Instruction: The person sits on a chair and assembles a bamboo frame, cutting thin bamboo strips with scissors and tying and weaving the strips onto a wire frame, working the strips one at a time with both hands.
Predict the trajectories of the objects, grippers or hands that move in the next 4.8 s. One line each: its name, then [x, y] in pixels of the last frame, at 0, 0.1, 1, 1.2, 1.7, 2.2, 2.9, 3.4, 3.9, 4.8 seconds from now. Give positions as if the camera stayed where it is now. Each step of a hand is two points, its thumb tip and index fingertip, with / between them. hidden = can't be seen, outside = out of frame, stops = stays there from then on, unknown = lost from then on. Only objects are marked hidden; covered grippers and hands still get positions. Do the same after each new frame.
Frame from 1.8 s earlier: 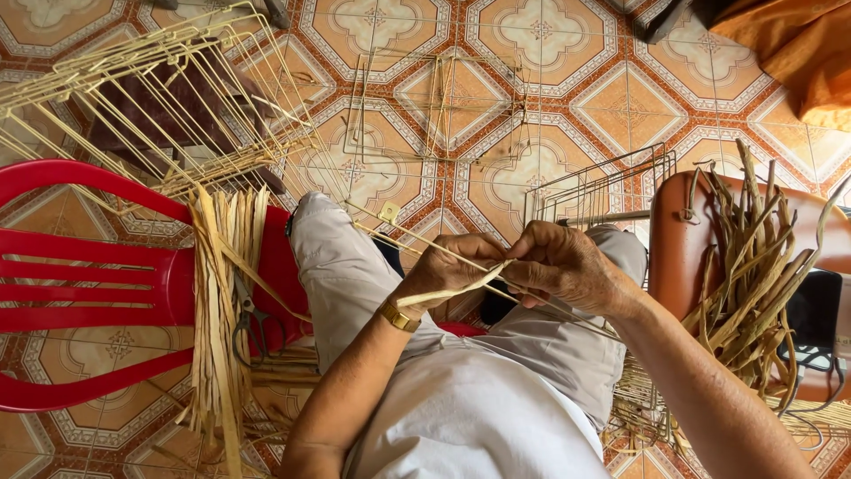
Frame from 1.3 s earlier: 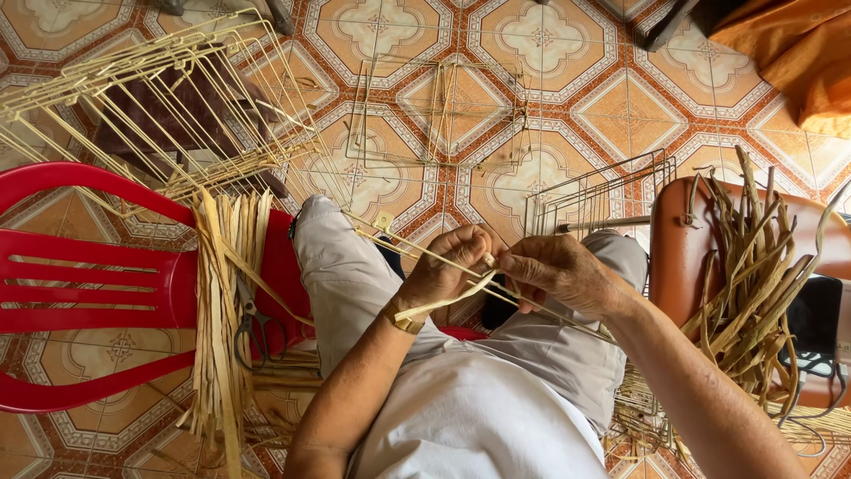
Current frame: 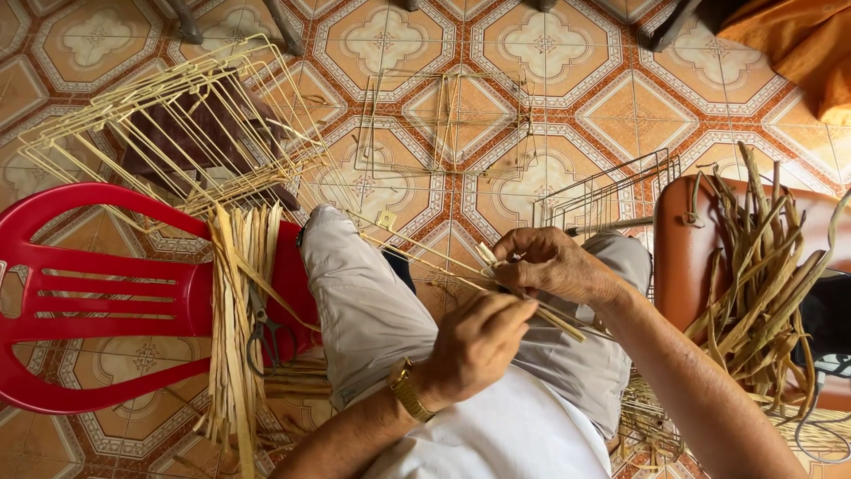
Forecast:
cream wire frame with metal tabs: [476, 279] [479, 280] [485, 288] [487, 282] [488, 282] [487, 275] [493, 287] [486, 272] [483, 265] [485, 278]
short pale bamboo strip: [525, 295] [532, 299] [529, 307] [532, 300] [519, 282] [497, 279] [496, 283] [476, 226] [489, 267] [525, 299]
left hand: [529, 325]/[532, 302] [496, 311]/[492, 305] [498, 295]/[503, 283] [494, 283]/[498, 280] [495, 276]/[500, 267] [479, 252]/[488, 248] [465, 236]/[469, 237] [444, 277]/[435, 268] [496, 276]/[484, 275] [492, 275]/[497, 271]
right hand: [502, 275]/[497, 266] [501, 276]/[500, 273] [500, 287]/[504, 286] [507, 275]/[505, 279] [512, 267]/[505, 266] [503, 270]/[506, 272] [504, 280]/[506, 281] [499, 260]/[500, 266] [498, 248]/[488, 254] [504, 278]/[505, 265]

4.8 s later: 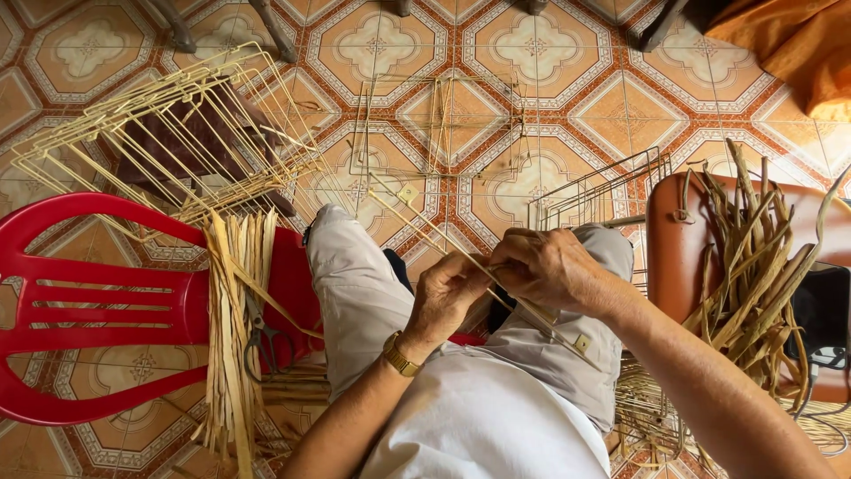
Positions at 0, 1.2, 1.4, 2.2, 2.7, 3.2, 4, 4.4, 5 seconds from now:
short pale bamboo strip: [519, 295] [493, 273] [493, 268] [507, 211] [492, 194] [522, 282] [533, 299] [524, 289] [506, 266]
left hand: [486, 273]/[491, 269] [475, 268]/[474, 258] [470, 260]/[474, 248] [502, 230]/[492, 224] [495, 207]/[484, 214] [524, 291]/[509, 279] [504, 274]/[508, 270] [502, 282]/[501, 274] [494, 262]/[494, 254]
right hand: [497, 275]/[498, 262] [490, 262]/[495, 281] [494, 255]/[491, 268] [500, 243]/[489, 251] [495, 247]/[499, 258] [516, 243]/[506, 256] [513, 276]/[514, 266] [515, 276]/[503, 258] [513, 252]/[509, 259]

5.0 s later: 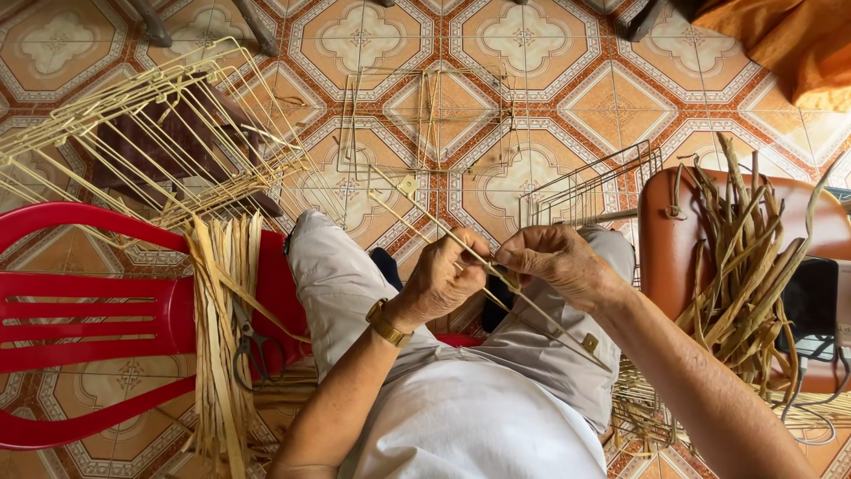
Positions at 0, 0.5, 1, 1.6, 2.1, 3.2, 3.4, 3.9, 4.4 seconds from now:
cream wire frame with metal tabs: [481, 273] [483, 271] [473, 272] [476, 259] [467, 261] [455, 254] [456, 256] [461, 263] [461, 264]
short pale bamboo strip: [497, 271] [494, 262] [479, 250] [463, 237] [467, 233] [450, 234] [450, 234] [461, 261] [456, 265]
left hand: [485, 267]/[485, 260] [468, 243]/[477, 240] [482, 219]/[493, 208] [450, 237]/[448, 238] [461, 244]/[459, 233] [452, 239]/[445, 226] [453, 243]/[451, 247] [467, 280]/[463, 291] [478, 298]/[477, 306]
right hand: [504, 257]/[501, 263] [506, 253]/[512, 279] [489, 258]/[483, 263] [478, 242]/[475, 244] [475, 238]/[473, 239] [465, 250]/[462, 243] [465, 249]/[462, 242] [473, 252]/[468, 243] [472, 250]/[466, 255]

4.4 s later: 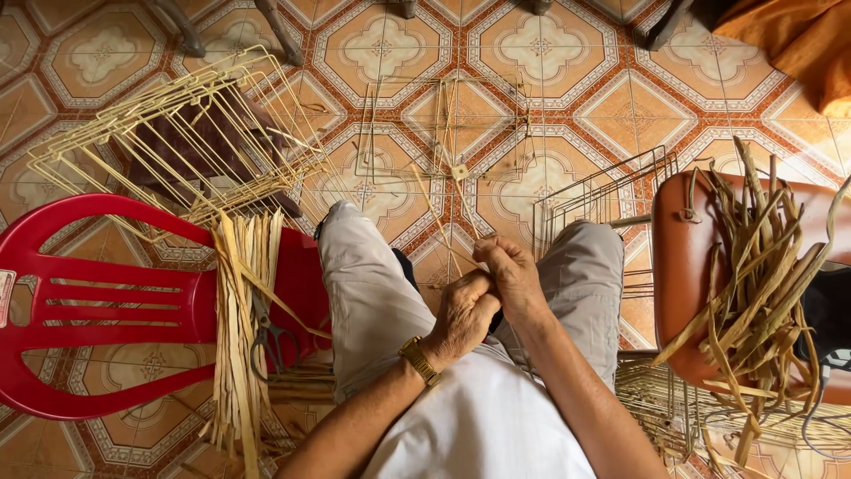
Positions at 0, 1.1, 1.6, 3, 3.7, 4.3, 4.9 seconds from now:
cream wire frame with metal tabs: [473, 259] [447, 280] [481, 263] [501, 235] [490, 230] [477, 191] [474, 162]
short pale bamboo strip: [468, 261] [512, 231] [522, 223] [521, 216] hidden hidden hidden
dark metal scissors: [265, 335] [265, 335] [280, 329] [500, 281] [486, 257] [460, 200] [466, 185]
left hand: [490, 293]/[488, 301] [324, 333]/[319, 328] [298, 350]/[291, 347] [513, 292]/[522, 295] [515, 282]/[496, 260] [484, 221]/[473, 204] [490, 209]/[482, 195]
right hand: [484, 246]/[478, 251] [507, 235]/[503, 228] [527, 227]/[530, 220] [545, 216]/[534, 217] [551, 211]/[540, 213] [484, 306]/[481, 276] [509, 259]/[513, 234]

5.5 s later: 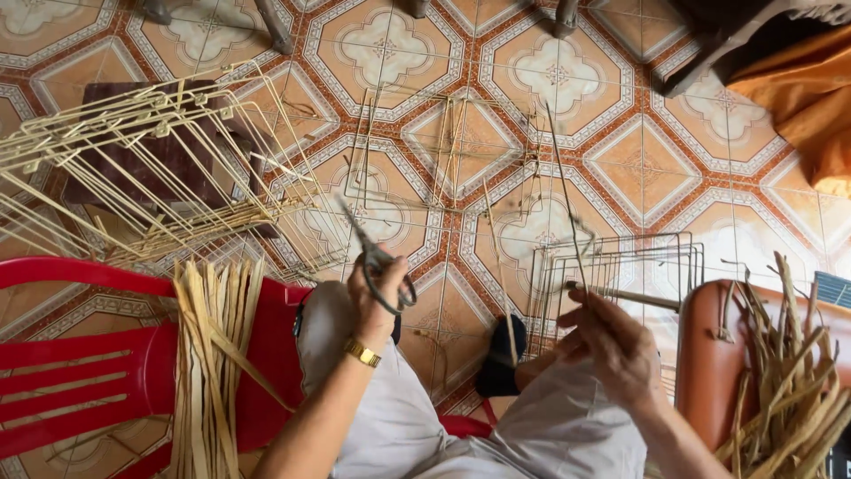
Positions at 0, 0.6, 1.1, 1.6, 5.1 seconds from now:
cream wire frame with metal tabs: [535, 246] [470, 64] [468, 102] [424, 147] [424, 147]
dark metal scissors: [374, 258] [376, 204] [390, 228] [388, 222] [200, 459]
left hand: [402, 261]/[393, 249] [403, 223]/[401, 222] [417, 246]/[413, 242] [414, 242]/[408, 239] [174, 381]/[187, 375]
right hand: [587, 311]/[571, 296] [532, 8]/outside [530, 133]/[523, 137] [539, 201]/[539, 198] unknown

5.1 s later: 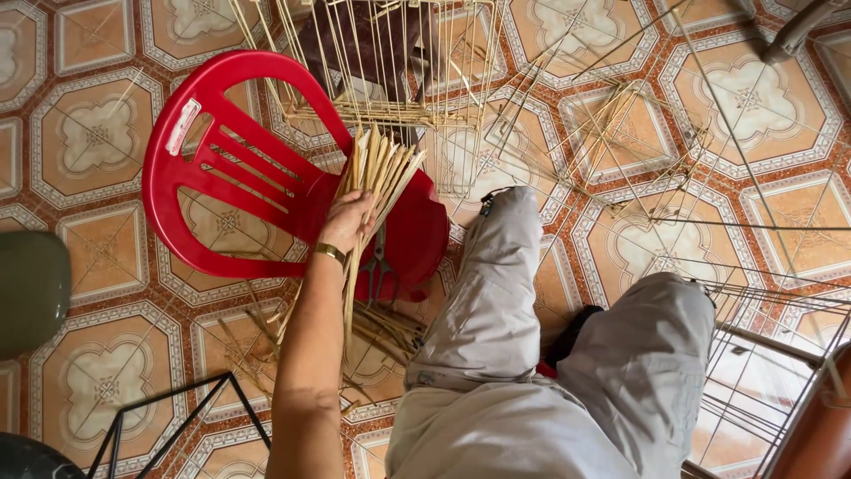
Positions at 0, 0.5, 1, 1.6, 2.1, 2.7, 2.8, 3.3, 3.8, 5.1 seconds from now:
rectangular wire frame with crossbars: hidden hidden outside [635, 318] [640, 315] [640, 319] [641, 321] [640, 326] [632, 336] [638, 331]
long flat bamboo strip: [359, 246] [392, 219] [530, 252] [582, 260] [650, 238] [662, 233] [663, 234] [671, 217] [740, 267] [677, 215]
left hand: [373, 195]/[381, 197] [414, 180]/[422, 180] [513, 256]/[526, 265] [613, 243]/[619, 236] [687, 216]/[696, 215] [691, 214]/[696, 214] [688, 216]/[692, 218] [677, 217]/[670, 224] [745, 311]/[738, 308] [682, 225]/[642, 231]

